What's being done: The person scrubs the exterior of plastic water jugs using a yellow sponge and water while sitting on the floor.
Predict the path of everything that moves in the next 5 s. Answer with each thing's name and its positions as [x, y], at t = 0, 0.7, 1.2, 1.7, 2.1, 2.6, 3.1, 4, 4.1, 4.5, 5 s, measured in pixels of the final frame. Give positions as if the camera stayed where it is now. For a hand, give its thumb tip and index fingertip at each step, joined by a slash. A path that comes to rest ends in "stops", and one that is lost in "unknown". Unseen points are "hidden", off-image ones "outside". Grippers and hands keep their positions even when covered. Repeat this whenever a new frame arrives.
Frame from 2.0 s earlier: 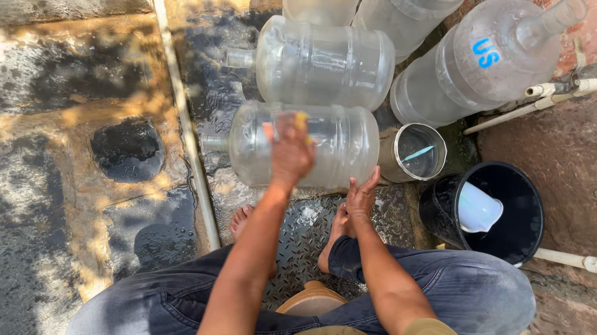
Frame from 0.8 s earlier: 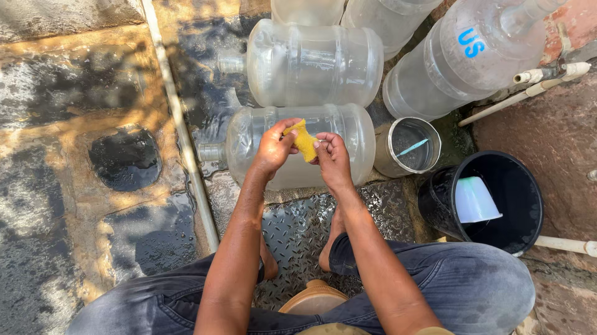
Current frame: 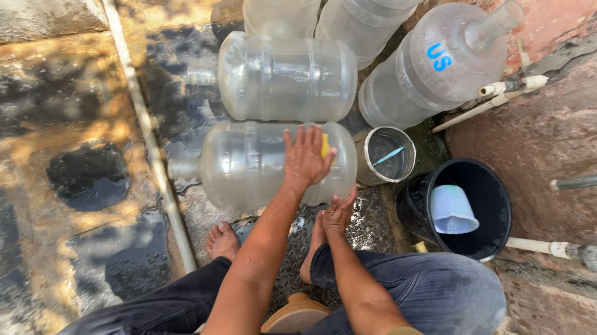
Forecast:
clear plastic water jug: [277, 166] [271, 163] [280, 154] [283, 155] [288, 163] [264, 155] [276, 153] [267, 154] [263, 150] [269, 154] [280, 159]
yellow sponge: [324, 145] [263, 146] [235, 133] [274, 128] [282, 149] [307, 130] [235, 129] [287, 142] [291, 136] [211, 119] [234, 127]
left hand: [333, 152]/[319, 128] [264, 140]/[247, 120] [238, 134]/[226, 120] [291, 140]/[267, 120] [297, 163]/[277, 139] [325, 149]/[303, 121] [248, 137]/[226, 119] [288, 151]/[281, 128] [293, 147]/[288, 126] [216, 132]/[206, 119] [228, 130]/[221, 118]
right hand: [334, 196]/[354, 185] [330, 159]/[349, 155] [341, 170]/[362, 161] [340, 178]/[356, 168] [343, 143]/[370, 138] [312, 190]/[340, 175] [316, 198]/[344, 167] [395, 125]/[389, 131] [352, 117]/[340, 127] [310, 145]/[336, 129] [336, 167]/[357, 159]

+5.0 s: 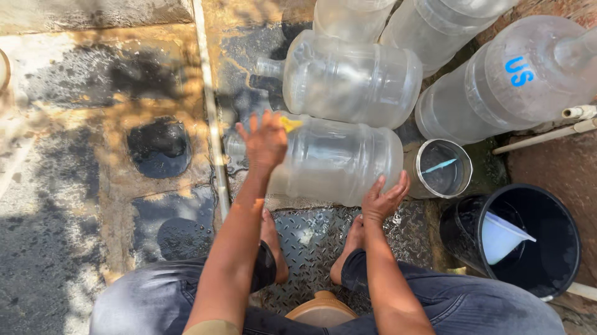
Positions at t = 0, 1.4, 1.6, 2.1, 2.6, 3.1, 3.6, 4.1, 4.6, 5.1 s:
clear plastic water jug: [326, 160] [312, 153] [303, 154] [341, 142] [369, 123] [372, 129] [369, 142] [378, 136] [355, 141] [351, 134]
yellow sponge: [288, 124] [422, 143] [353, 146] [372, 87] [444, 188] [488, 251] [574, 248] [562, 232] [550, 216] [353, 156]
white plastic mug with spout: [503, 237] [503, 237] [503, 237] [503, 237] [503, 237] [502, 226] [553, 236] outside [533, 251] [548, 250]
left hand: [283, 126]/[278, 114] [223, 128]/[204, 138] [224, 138]/[230, 138] [361, 104]/[336, 77] [389, 100]/[364, 65] [386, 112]/[364, 75] [408, 114]/[398, 88] [469, 118]/[469, 84] [430, 109]/[412, 86] [393, 100]/[374, 80]
right hand: [381, 176]/[405, 172] [419, 148]/[423, 147] [352, 158]/[360, 147] [361, 115]/[368, 88] [472, 158]/[475, 165] [500, 234]/[486, 243] [528, 239]/[565, 236] [591, 159]/outside [514, 213]/[545, 208] [330, 177]/[349, 149]

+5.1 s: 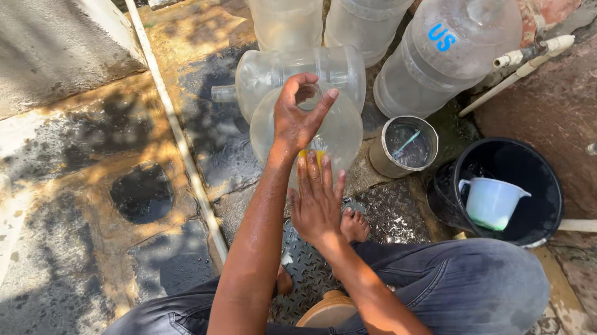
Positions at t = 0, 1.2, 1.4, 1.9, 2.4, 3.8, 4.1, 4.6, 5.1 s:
clear plastic water jug: [306, 135] [282, 132] [286, 88] [364, 9] [310, 16] [313, 148] [314, 154] [313, 157] [317, 151]
yellow sponge: [313, 155] [421, 94] [436, 85] outside hidden [380, 96] [264, 126] [269, 110] [335, 115]
left hand: [335, 96]/[314, 81] [249, 80]/[212, 46] [123, 85]/[112, 70] [329, 138]/[313, 114] [327, 137]/[315, 118] [277, 150]/[253, 103] [277, 155]/[253, 105] [282, 157]/[261, 105] [287, 151]/[259, 107]
right hand: [297, 180]/[308, 150] [358, 129]/[336, 125] [430, 72]/[411, 73] outside [300, 134]/[297, 130] [394, 92]/[377, 77] [275, 164]/[263, 117] [268, 163]/[257, 114] [331, 145]/[324, 112]

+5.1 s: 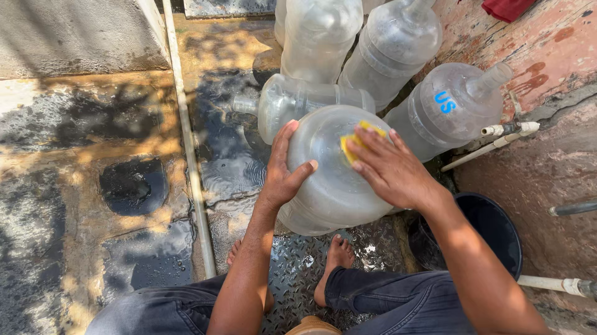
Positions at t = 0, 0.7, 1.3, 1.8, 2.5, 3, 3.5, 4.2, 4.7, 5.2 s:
clear plastic water jug: [338, 170] [338, 170] [343, 182] [353, 170] [362, 176] [358, 166] [378, 179] [375, 172] [371, 167] [370, 168]
yellow sponge: [360, 141] [304, 145] [348, 111] [399, 146] [378, 124] [406, 150] [334, 134] [364, 121] [371, 164] [387, 159]
left hand: [311, 167]/[293, 126] [306, 167]/[290, 125] [318, 176]/[302, 131] [323, 163]/[318, 136] [350, 192]/[349, 182] [378, 195]/[368, 170] [375, 219]/[366, 180] [379, 224]/[366, 177] [385, 219]/[366, 181] [388, 224]/[366, 184]
right hand: [354, 165]/[349, 138] [314, 174]/[303, 141] [322, 144]/[314, 117] [387, 188]/[390, 157] [381, 127]/[374, 117] [416, 168]/[403, 154] [345, 148]/[336, 124] [360, 158]/[359, 127] [378, 209]/[378, 170] [382, 180]/[377, 161]

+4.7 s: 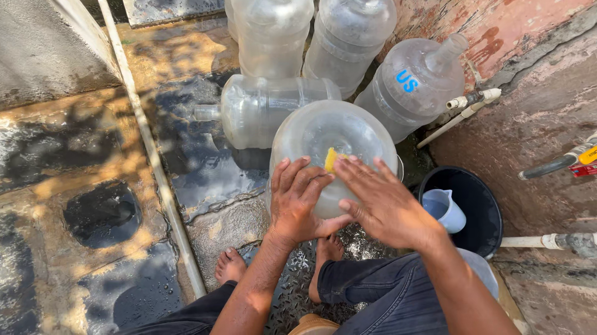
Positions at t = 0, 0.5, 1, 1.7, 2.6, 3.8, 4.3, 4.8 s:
clear plastic water jug: [332, 163] [332, 164] [336, 167] [319, 152] [328, 169] [344, 173] [337, 169] [334, 165]
yellow sponge: [332, 160] [347, 152] [311, 115] hidden [330, 109] [349, 123] [363, 126] [301, 133]
left hand: [354, 213]/[330, 178] [357, 219]/[330, 181] [361, 222]/[336, 186] [340, 206]/[312, 175] [327, 202]/[294, 166] [347, 217]/[330, 181] [365, 225]/[360, 194] [360, 221]/[361, 194]
right hand: [345, 206]/[341, 164] [344, 175]/[338, 156] [327, 129]/[309, 118] [370, 149]/[368, 154] [320, 124]/[327, 88] [332, 139]/[340, 98] [350, 142]/[356, 109] [316, 166]/[302, 132]

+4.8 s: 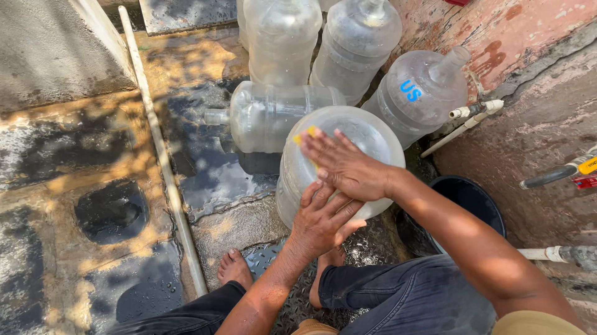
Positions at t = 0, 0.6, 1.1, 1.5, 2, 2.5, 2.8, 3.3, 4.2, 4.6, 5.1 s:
clear plastic water jug: [338, 167] [340, 170] [343, 154] [345, 151] [341, 162] [338, 165] [351, 165] [334, 158] [350, 160] [335, 158] [347, 169]
yellow sponge: [307, 136] [354, 125] [380, 150] [382, 135] [326, 109] [370, 125] [328, 138] [326, 112] [399, 150] [316, 187] [356, 119]
left hand: [363, 224]/[364, 197] [385, 232]/[384, 196] [350, 203]/[339, 176] [356, 209]/[346, 178] [356, 225]/[349, 185] [383, 241]/[383, 201] [353, 217]/[355, 185] [348, 214]/[347, 189] [348, 208]/[330, 163] [335, 197]/[302, 146] [347, 212]/[320, 156]
right hand: [321, 168]/[308, 136] [362, 126]/[362, 103] [382, 152]/[383, 151] [393, 139]/[390, 138] [337, 125]/[327, 106] [369, 133]/[376, 121] [343, 153]/[327, 127] [328, 141]/[321, 114] [397, 148]/[400, 144] [329, 196]/[320, 160] [361, 129]/[359, 106]

